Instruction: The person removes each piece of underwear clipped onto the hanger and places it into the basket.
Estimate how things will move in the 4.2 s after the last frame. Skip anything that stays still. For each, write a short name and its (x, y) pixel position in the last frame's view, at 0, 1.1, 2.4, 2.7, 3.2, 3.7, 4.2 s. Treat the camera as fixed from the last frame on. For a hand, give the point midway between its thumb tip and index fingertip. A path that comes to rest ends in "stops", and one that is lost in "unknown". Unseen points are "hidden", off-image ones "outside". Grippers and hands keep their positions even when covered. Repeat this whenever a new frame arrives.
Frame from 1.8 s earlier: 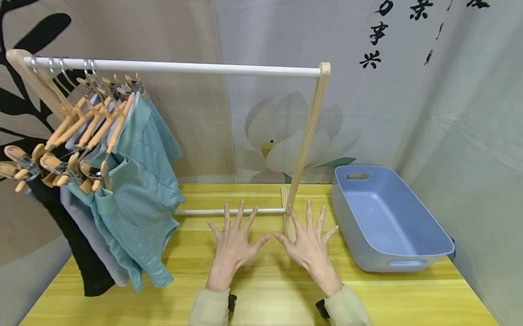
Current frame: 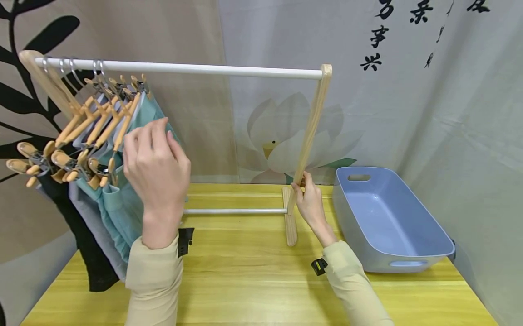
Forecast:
wooden clip hanger: (127, 120) (132, 110) (147, 109) (152, 106) (161, 114) (174, 127) (188, 139)
teal boxer briefs: (129, 206) (172, 179) (178, 178) (182, 173) (186, 178) (193, 188) (204, 200)
left hand: (161, 125) (113, 130) (127, 130) (128, 126) (130, 129) (142, 144) (155, 152)

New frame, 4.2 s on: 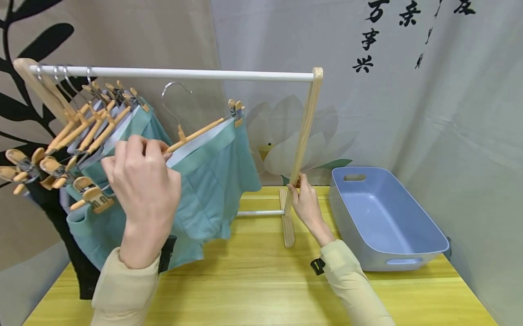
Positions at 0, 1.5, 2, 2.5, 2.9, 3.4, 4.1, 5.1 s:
wooden clip hanger: (183, 140) (235, 167) (250, 174) (251, 175) (252, 175) (254, 175) (256, 175) (258, 175)
teal boxer briefs: (195, 197) (236, 215) (250, 220) (251, 220) (252, 221) (253, 221) (255, 221) (257, 223)
left hand: (150, 153) (209, 169) (223, 175) (226, 175) (226, 176) (228, 176) (231, 176) (234, 177)
right hand: (286, 180) (312, 156) (311, 155) (316, 162) (318, 162) stops

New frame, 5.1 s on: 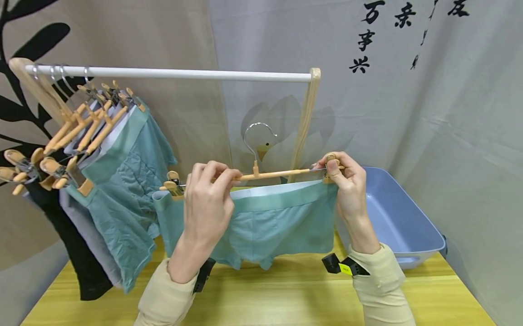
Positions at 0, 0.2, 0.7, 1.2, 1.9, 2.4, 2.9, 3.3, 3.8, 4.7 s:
wooden clip hanger: (257, 175) (258, 175) (258, 176) (259, 177) (265, 183) (272, 186) (279, 184) stops
teal boxer briefs: (256, 223) (256, 223) (257, 225) (224, 271) (184, 238) (188, 238) (210, 262) (206, 257) stops
left hand: (232, 177) (232, 177) (232, 177) (234, 177) (240, 182) (248, 186) (235, 176) (214, 170) (212, 173) (212, 175)
right hand: (319, 160) (319, 160) (321, 160) (320, 161) (296, 171) (273, 185) (281, 182) stops

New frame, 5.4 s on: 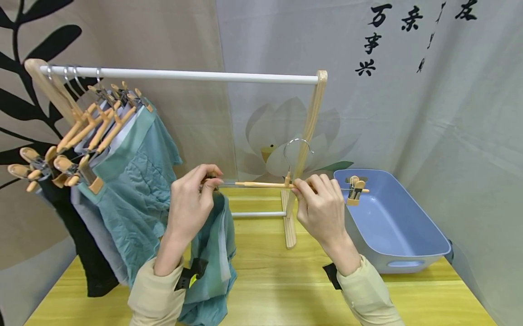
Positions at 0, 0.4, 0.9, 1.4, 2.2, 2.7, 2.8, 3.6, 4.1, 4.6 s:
wooden clip hanger: (287, 185) (287, 185) (285, 187) (278, 190) (270, 190) (269, 191) (268, 190) (264, 188) (260, 188) (257, 187)
teal boxer briefs: (212, 257) (221, 282) (221, 282) (221, 282) (221, 282) (218, 290) (219, 287) (270, 236) (329, 206) (365, 197)
left hand: (216, 176) (216, 177) (218, 172) (257, 190) (249, 192) (247, 192) (247, 192) (242, 190) (238, 190) (236, 190)
right hand: (288, 184) (288, 184) (287, 186) (279, 189) (213, 254) (218, 284) (217, 277) (270, 236) (330, 200) (373, 194)

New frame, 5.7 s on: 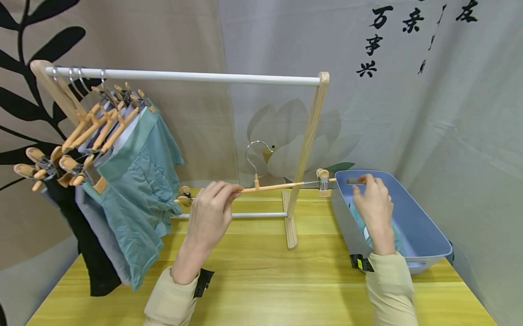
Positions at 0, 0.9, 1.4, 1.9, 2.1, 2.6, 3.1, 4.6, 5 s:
wooden clip hanger: (257, 187) (256, 187) (255, 187) (255, 188) (254, 186) (242, 178) (234, 164) (263, 124) (265, 120)
left hand: (236, 190) (235, 190) (234, 191) (234, 190) (232, 189) (218, 181) (202, 170) (234, 129) (238, 126)
right hand: (352, 183) (306, 170) (292, 169) stops

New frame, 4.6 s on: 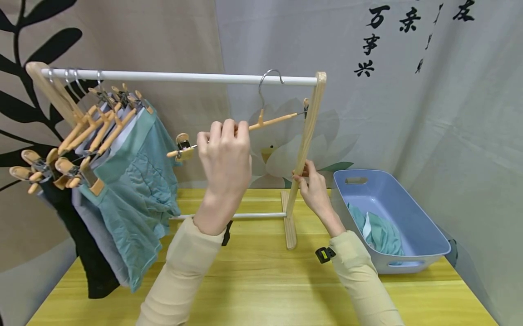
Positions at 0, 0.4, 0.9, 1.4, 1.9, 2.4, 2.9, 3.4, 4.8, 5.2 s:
wooden clip hanger: (261, 124) (263, 120) (264, 128) (268, 131) (271, 127) (265, 128) stops
wooden clip hanger: (119, 129) (119, 129) (119, 129) (119, 129) (119, 129) (119, 129) (119, 129) (119, 129) (133, 118) (135, 119)
teal boxer briefs: (136, 195) (136, 195) (136, 195) (136, 195) (136, 195) (136, 195) (136, 195) (136, 195) (162, 175) (166, 175)
left hand: (232, 129) (236, 127) (238, 136) (247, 136) (249, 143) (240, 141) (199, 128) (156, 118) (111, 137) (115, 144)

